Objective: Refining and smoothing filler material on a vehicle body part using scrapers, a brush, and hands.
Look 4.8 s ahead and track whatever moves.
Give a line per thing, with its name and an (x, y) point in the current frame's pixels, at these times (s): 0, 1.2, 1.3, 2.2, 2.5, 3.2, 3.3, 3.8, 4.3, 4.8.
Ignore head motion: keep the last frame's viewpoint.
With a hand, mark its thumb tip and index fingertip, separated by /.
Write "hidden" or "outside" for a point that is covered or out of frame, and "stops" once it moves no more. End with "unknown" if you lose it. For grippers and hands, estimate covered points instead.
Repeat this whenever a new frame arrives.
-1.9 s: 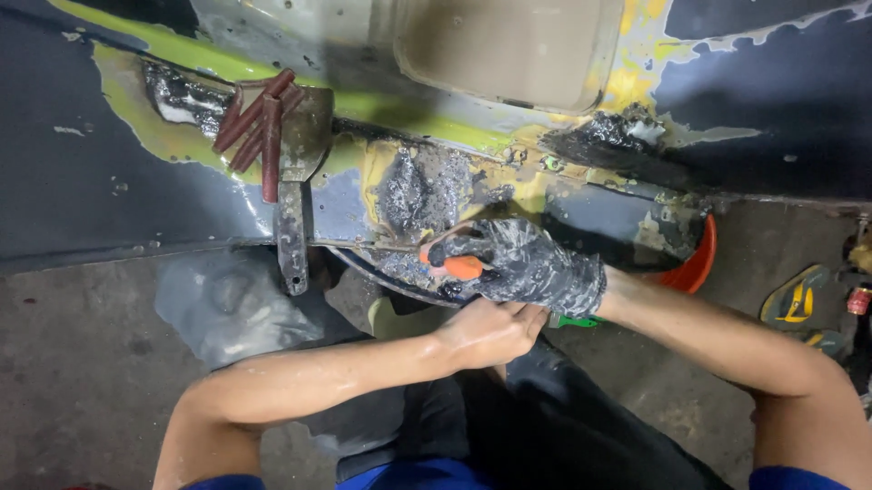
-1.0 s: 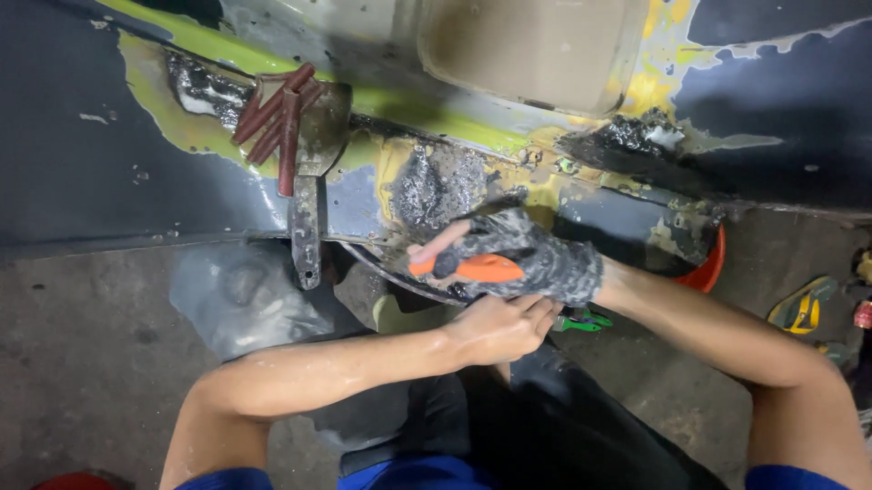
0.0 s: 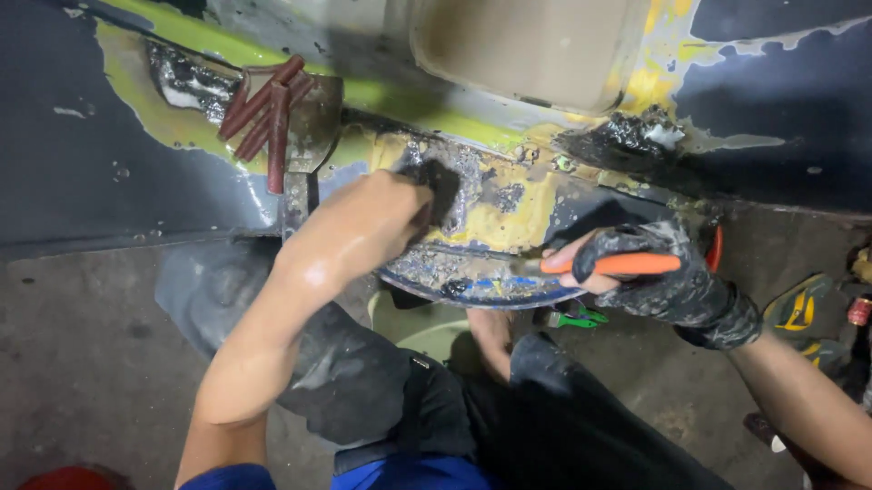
orange-handled paintbrush: (575, 265) (510, 230) (514, 230) (554, 225) (574, 231) (604, 229) (624, 226) (633, 216) (537, 206) (532, 185)
left hand: (405, 225)/(406, 224) (414, 245)/(414, 229) (413, 247)/(419, 232) (464, 250)/(466, 236) (467, 252)/(481, 234) (439, 258)/(455, 255) (436, 254)/(450, 249) (417, 250)/(427, 234) (462, 285)/(476, 270) (463, 260)/(466, 253)
right hand: (568, 292)/(568, 286) (512, 263)/(503, 245) (509, 261)/(509, 248) (536, 244)/(533, 231) (556, 254)/(558, 241) (590, 243)/(594, 232) (609, 240)/(615, 224) (624, 230)/(624, 216) (552, 238)/(547, 211) (546, 194)/(559, 176)

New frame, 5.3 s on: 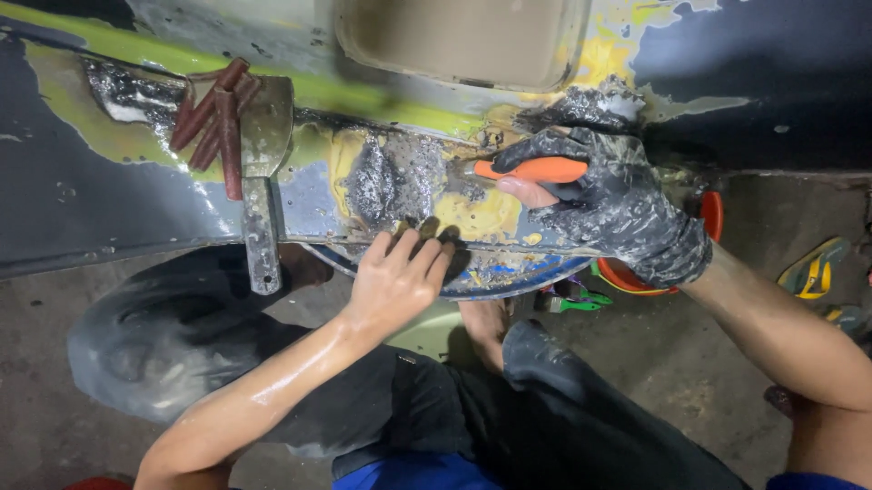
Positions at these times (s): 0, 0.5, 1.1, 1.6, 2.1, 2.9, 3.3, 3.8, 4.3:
orange-handled paintbrush: (501, 170) (577, 144) (602, 20) (541, 239) (606, 242) (510, 205) (456, 172) (477, 180) (477, 173)
wide metal scraper: (259, 176) (259, 176) (259, 176) (259, 176) (259, 176) (259, 176) (259, 176) (259, 176) (281, 198)
bunch of maroon sandpaper rolls: (217, 116) (217, 116) (217, 116) (217, 116) (217, 116) (217, 116) (217, 116) (217, 116) (242, 123)
left hand: (446, 242)/(439, 255) (447, 261)/(449, 252) (452, 263)/(461, 249) (485, 274)/(497, 248) (476, 290)/(501, 260) (516, 276)/(521, 260) (517, 274)/(514, 267) (468, 266)/(476, 255) (445, 275)/(436, 269)
right hand: (512, 198)/(514, 182) (583, 178)/(604, 128) (621, 32)/(666, 30) (574, 262)/(572, 236) (649, 297)/(631, 242) (510, 224)/(509, 212) (492, 191)/(495, 142) (546, 243)/(503, 197) (247, 254)/(247, 201)

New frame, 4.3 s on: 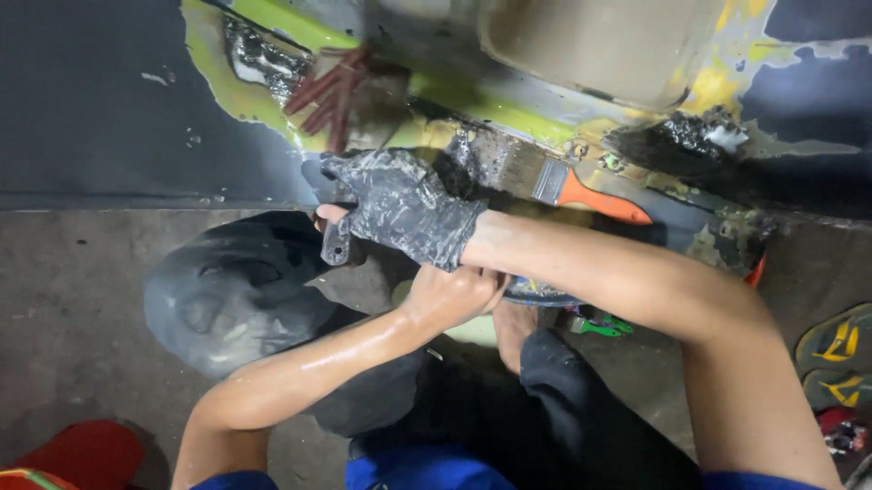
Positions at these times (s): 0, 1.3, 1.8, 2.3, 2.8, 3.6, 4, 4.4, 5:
wide metal scraper: (352, 170) (478, 188) (647, 274) (636, 287) (621, 284) (623, 289) (579, 289) (562, 270) (559, 268)
bunch of maroon sandpaper rolls: (331, 93) (462, 113) (432, 132) (411, 124) stops
left hand: (497, 269)/(488, 263) (519, 236)/(511, 232) (494, 204)/(538, 172) (509, 200)/(525, 166) (509, 207)/(525, 168) (516, 207)/(531, 169) (515, 209)/(534, 180) (498, 232)/(533, 187) (496, 250)/(536, 185)
right hand: (315, 217)/(322, 167) (517, 204)/(491, 146) (658, 301)/(665, 263) (655, 299)/(649, 272) (655, 293)/(641, 264) (643, 300)/(645, 276) (619, 299)/(608, 270) (574, 298)/(582, 261) (574, 301)/(579, 271)

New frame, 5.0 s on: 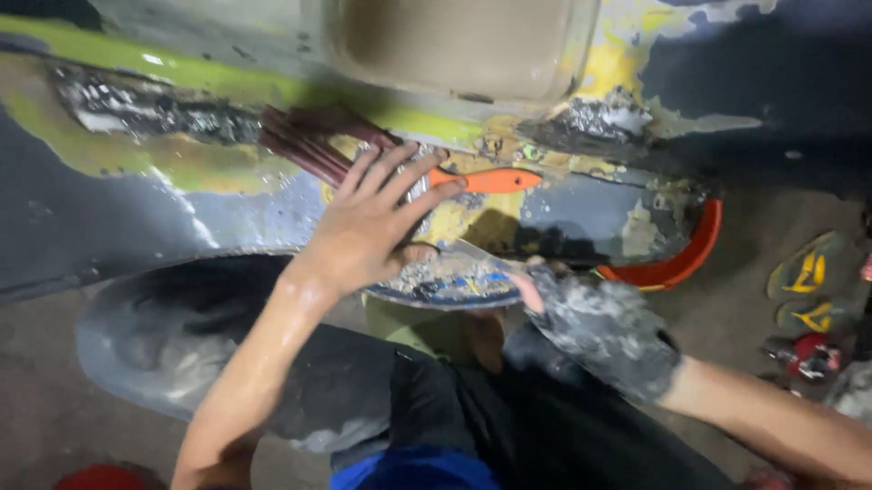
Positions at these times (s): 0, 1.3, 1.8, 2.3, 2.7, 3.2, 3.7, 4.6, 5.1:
wide metal scraper: (501, 267) (495, 267) (527, 278) (514, 269) (520, 268) (501, 266) (510, 269) (496, 263) (511, 264)
left hand: (433, 259)/(461, 186) (417, 275)/(460, 183) (419, 273)/(460, 180) (420, 274)/(463, 182) (422, 275)/(461, 180) (423, 275)/(463, 180) (422, 274)/(461, 182) (384, 267)/(456, 186) (388, 272)/(452, 186)
right hand: (519, 300)/(521, 268) (532, 287)/(515, 256) (545, 302)/(554, 261) (536, 286)/(526, 259) (539, 294)/(531, 265) (538, 287)/(514, 258) (530, 284)/(529, 255) (532, 280)/(511, 252) (538, 267)/(510, 246)

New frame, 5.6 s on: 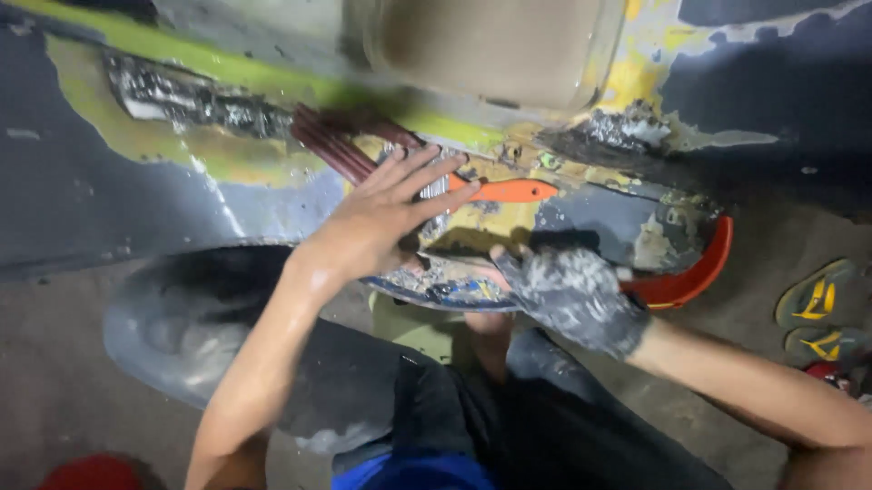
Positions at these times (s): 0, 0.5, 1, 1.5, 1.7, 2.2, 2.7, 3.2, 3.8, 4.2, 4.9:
wide metal scraper: (485, 263) (514, 263) (502, 269) (474, 262) (451, 255) (448, 261) (438, 257) (567, 272) (522, 271) (525, 269) (514, 265)
left hand: (403, 261)/(477, 182) (398, 257)/(459, 178) (382, 223)/(443, 172) (392, 220)/(446, 170) (402, 216)/(444, 174) (379, 204)/(423, 169) (348, 223)/(338, 208) (398, 239)/(392, 211) (402, 243)/(388, 234) stops
right hand: (521, 264)/(504, 237) (534, 275)/(545, 253) (511, 272)/(531, 247) (489, 323)/(493, 261) (469, 311)/(453, 261) (488, 353)/(465, 246) (475, 281)/(448, 252) (591, 283)/(576, 259) (557, 306)/(527, 268) (556, 309)/(541, 267) (527, 294)/(539, 262)

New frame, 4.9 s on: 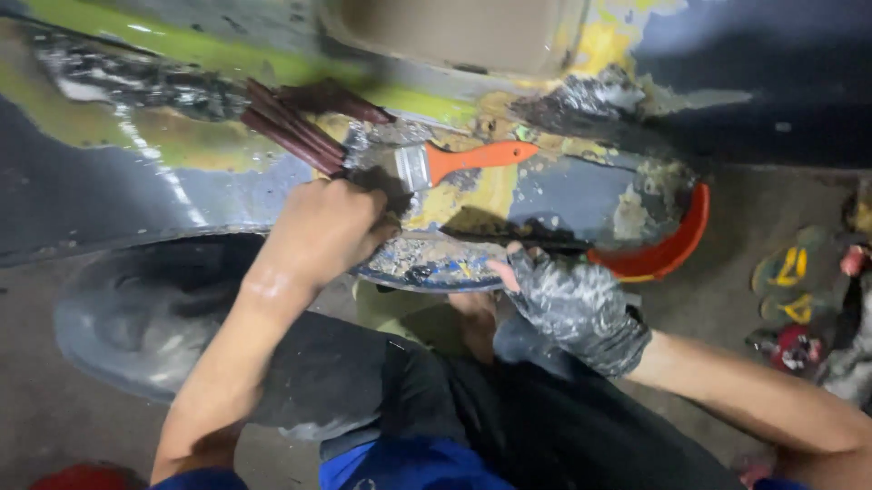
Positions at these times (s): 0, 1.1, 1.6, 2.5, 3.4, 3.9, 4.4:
wide metal scraper: (490, 249) (489, 251) (509, 252) (545, 231) (611, 252) (590, 267) (586, 259)
left hand: (380, 231)/(363, 222) (381, 233)/(369, 224) (379, 232)/(371, 222) (421, 255)/(442, 238) (399, 264)/(409, 240) (417, 251)/(445, 233) (415, 252)/(443, 237)
right hand: (505, 278)/(516, 245) (521, 263)/(509, 228) (529, 263)/(502, 230) (539, 253)/(560, 216) (620, 265)/(636, 245) (601, 273)/(632, 273) (608, 272)/(625, 252)

